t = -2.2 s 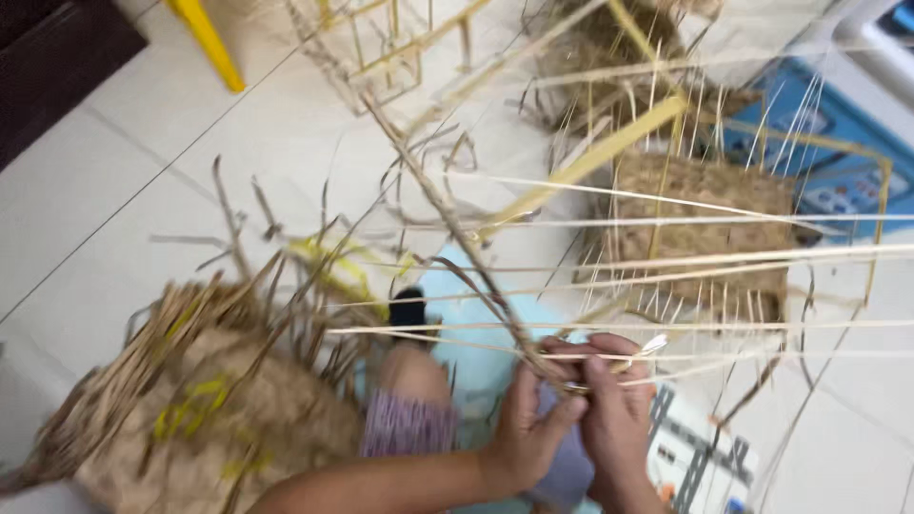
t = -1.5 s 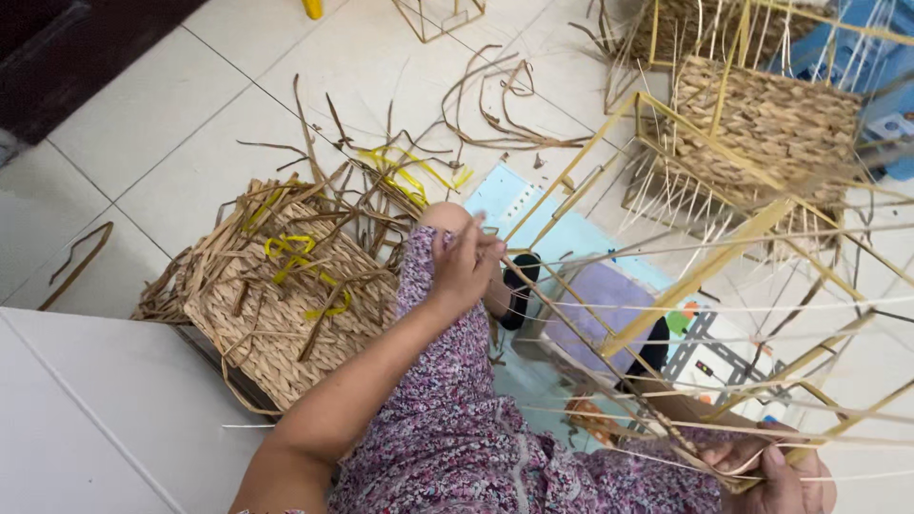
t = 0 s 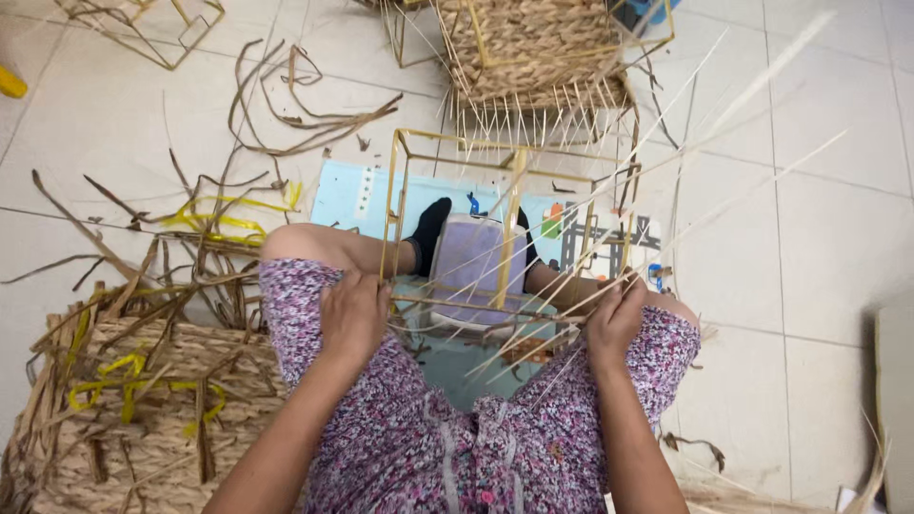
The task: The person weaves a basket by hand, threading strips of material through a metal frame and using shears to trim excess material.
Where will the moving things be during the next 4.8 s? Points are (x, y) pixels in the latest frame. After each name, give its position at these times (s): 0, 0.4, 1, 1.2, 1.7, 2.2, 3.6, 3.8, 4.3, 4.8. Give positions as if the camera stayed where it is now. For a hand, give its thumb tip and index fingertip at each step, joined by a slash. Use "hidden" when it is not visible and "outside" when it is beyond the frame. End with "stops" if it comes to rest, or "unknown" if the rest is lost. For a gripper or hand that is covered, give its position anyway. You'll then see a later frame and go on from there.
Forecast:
gold metal basket frame with white spokes: (507, 228) (491, 241) (497, 236) (496, 235) (493, 239) (478, 247) (532, 234) (541, 242) (536, 251) (543, 236)
tangled yellow ribbon: (136, 388) (136, 388) (136, 388) (136, 388) (136, 388) (136, 388) (136, 388) (157, 409) (284, 445) (252, 462)
left hand: (388, 290)/(380, 290) (374, 299)/(372, 299) (371, 284)/(367, 289) (369, 284)/(366, 289) (364, 287)/(361, 281) (387, 332)/(378, 310) (259, 372)/(255, 317) (192, 378)/(114, 346) (273, 459)/(275, 456) (135, 377)/(85, 404)
right hand: (617, 288)/(628, 271) (597, 288)/(610, 276) (599, 296)/(612, 287) (601, 298)/(613, 287) (596, 298)/(600, 292) (588, 315)/(594, 307) (561, 320)/(563, 314) (536, 316)/(532, 307) (478, 333)/(478, 328) (487, 362)/(488, 356)

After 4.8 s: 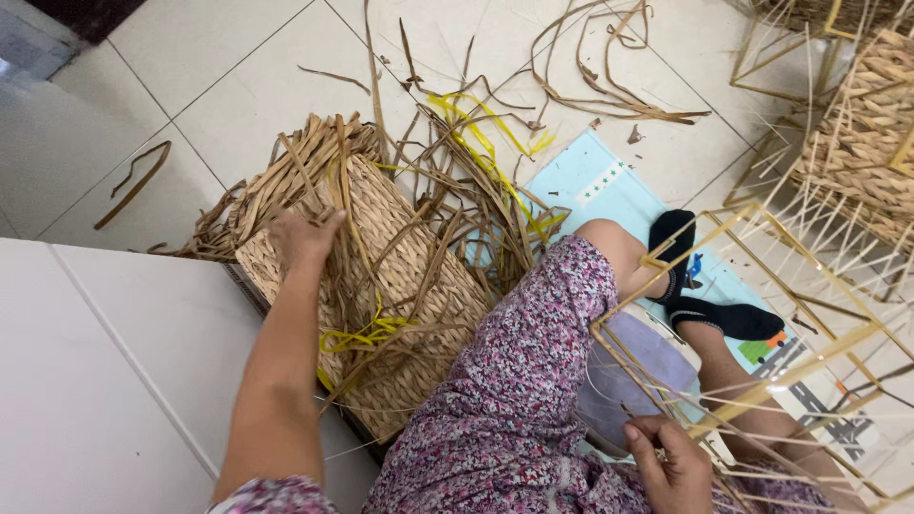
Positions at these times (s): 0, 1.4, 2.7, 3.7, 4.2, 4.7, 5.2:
gold metal basket frame with white spokes: (778, 371) (768, 358) (774, 350) (774, 353) (774, 353) (774, 353) (797, 338)
tangled yellow ribbon: (360, 337) (383, 254) (388, 326) stops
flat woven straw panel: (364, 293) (368, 262) (372, 240) stops
long dried brown weaving strip: hidden hidden (395, 217) (612, 419) outside outside (778, 485)
left hand: (337, 211)/(294, 204) (371, 241)/(383, 227) (383, 235)/(383, 231) (459, 352)/(479, 339) (550, 416)/(549, 412) outside (776, 467)/(776, 441)
right hand: (631, 433)/(635, 429) (597, 439)/(603, 432) (581, 434)/(586, 427) outside outside outside (779, 495)/(788, 478)

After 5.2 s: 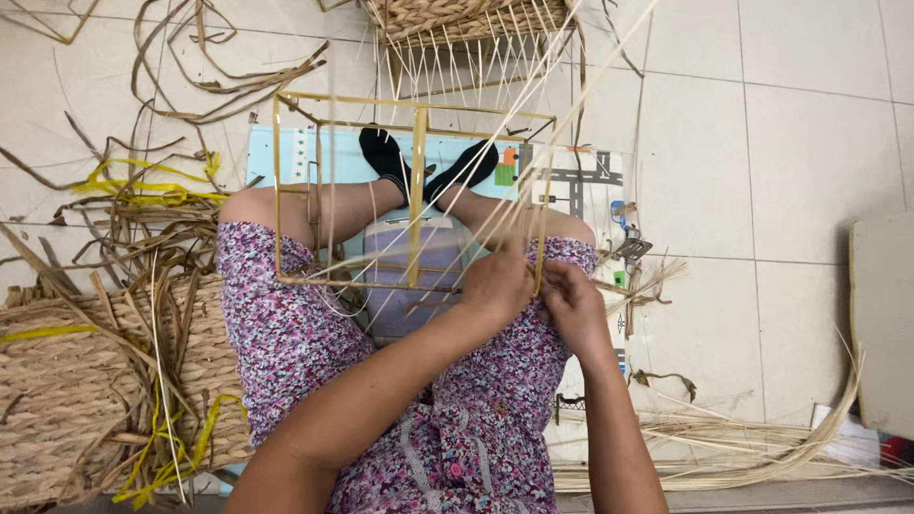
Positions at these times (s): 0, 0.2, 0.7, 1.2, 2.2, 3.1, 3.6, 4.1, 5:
long dried brown weaving strip: (540, 283) (531, 279) (524, 279) (525, 290) (500, 293) (533, 299) (539, 306) (526, 296) (389, 309)
left hand: (527, 274)/(515, 256) (514, 267)/(497, 237) (511, 270)/(500, 247) (509, 295)/(504, 293) (446, 312)/(439, 309) (505, 314)/(503, 305) (525, 322)/(520, 312) (518, 335)/(532, 316) (489, 285)/(481, 281)
right hand: (546, 288)/(545, 271) (543, 290)/(537, 265) (545, 293)/(527, 276) (542, 285)/(550, 276) (546, 308)/(532, 290) (536, 293)/(532, 286) (533, 301)/(529, 287) (516, 284)/(521, 282) (518, 300)/(515, 292)

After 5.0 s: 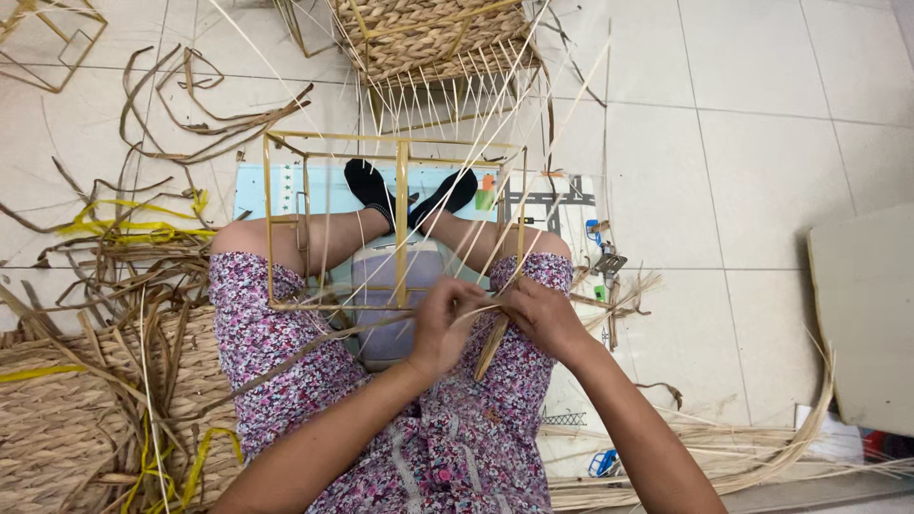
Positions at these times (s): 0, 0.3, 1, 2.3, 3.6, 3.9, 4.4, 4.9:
gold metal basket frame with white spokes: (401, 223) (403, 221) (401, 220) (403, 217) (410, 229) (424, 224) (415, 231) (402, 237)
long dried brown weaving strip: (378, 326) (403, 316) (363, 353) (351, 344) (338, 363) (371, 360) (351, 364) (452, 329)
long dried brown weaving strip: hidden hidden hidden hidden hidden hidden (166, 341) (349, 384)
left hand: (476, 298)/(468, 294) (328, 325)/(337, 332) (485, 322)/(492, 310) (473, 313)/(480, 302) (456, 321)/(452, 313) (312, 351)/(315, 344) (199, 336)/(195, 331) (331, 395)/(334, 384)
right hand: (505, 312)/(502, 304) (511, 307)/(509, 300) (514, 286)/(512, 286) (497, 299)/(498, 294) (498, 298)/(494, 290) (515, 297)/(519, 274) (490, 333)/(491, 322) (377, 385)/(370, 369)

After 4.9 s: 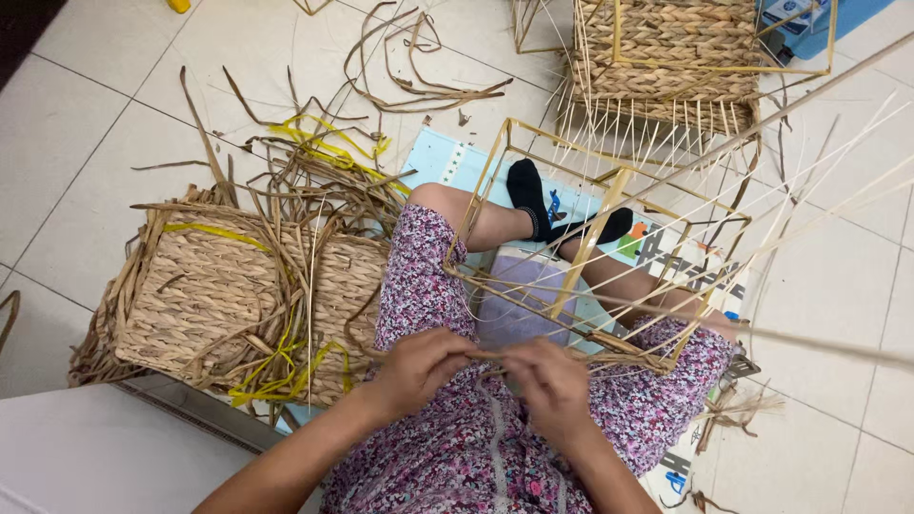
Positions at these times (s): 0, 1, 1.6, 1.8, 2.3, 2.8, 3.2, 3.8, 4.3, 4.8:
gold metal basket frame with white spokes: (591, 243) (578, 224) (575, 224) (575, 226) (581, 222) (592, 223) (580, 225) stops
long dried brown weaving strip: (607, 347) (481, 312) (494, 311) (497, 309) (457, 320) (502, 321) (443, 331) (511, 351) (449, 343) (517, 350)
long dried brown weaving strip: (486, 354) (632, 339) (441, 342) (456, 339) (612, 332) (545, 266) (547, 295) (504, 359) (539, 247) (520, 342)
left hand: (466, 356)/(470, 348) (615, 329)/(602, 335) (592, 350)/(610, 334) (588, 355)/(589, 350) (586, 315)/(583, 316) (601, 351)/(609, 341) (621, 339)/(633, 326) (555, 375)/(594, 339) (566, 339)/(583, 323) (453, 334)/(462, 331)
right hand: (511, 366)/(512, 349) (627, 354)/(622, 339) (633, 320)/(629, 326) (628, 325)/(628, 326) (643, 322)/(648, 324) (615, 324)/(619, 320) (617, 341)/(623, 338) (601, 319)/(608, 317) (603, 331)/(599, 327) (612, 317)/(605, 305)

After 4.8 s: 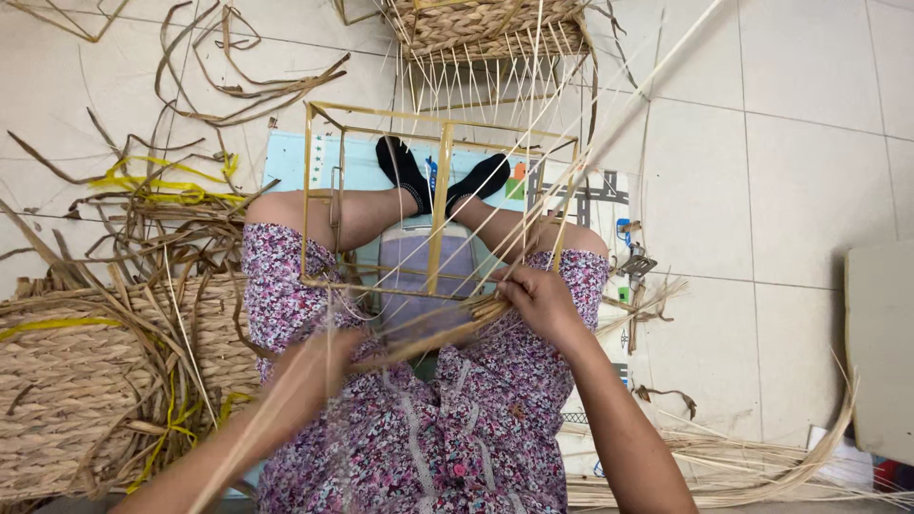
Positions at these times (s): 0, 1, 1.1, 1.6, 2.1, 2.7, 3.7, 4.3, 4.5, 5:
long dried brown weaving strip: (414, 351) (320, 358) (323, 363) (419, 293) (410, 295) (438, 298) (322, 321) (366, 300) (301, 367) (315, 381)
long dried brown weaving strip: (421, 340) (327, 341) (309, 352) (333, 322) (446, 335) (439, 344) (459, 295) (310, 349) (395, 336) (442, 299)
left hand: (350, 356)/(363, 348) (463, 299)/(463, 297) (446, 302)/(445, 296) (463, 307)/(474, 282) (418, 321)/(433, 339) (398, 303)/(402, 282) (449, 295)/(441, 292) (433, 331)/(432, 322) (468, 303)/(467, 279) (412, 365)/(431, 335)
right hand: (503, 286)/(495, 276) (484, 303)/(488, 293) (479, 305)/(479, 294) (489, 303)/(493, 297) (482, 292)/(484, 283) (477, 297)/(473, 291) (480, 287)/(482, 282) (469, 296)/(475, 290) (472, 312)/(471, 301) (450, 297)/(457, 291)

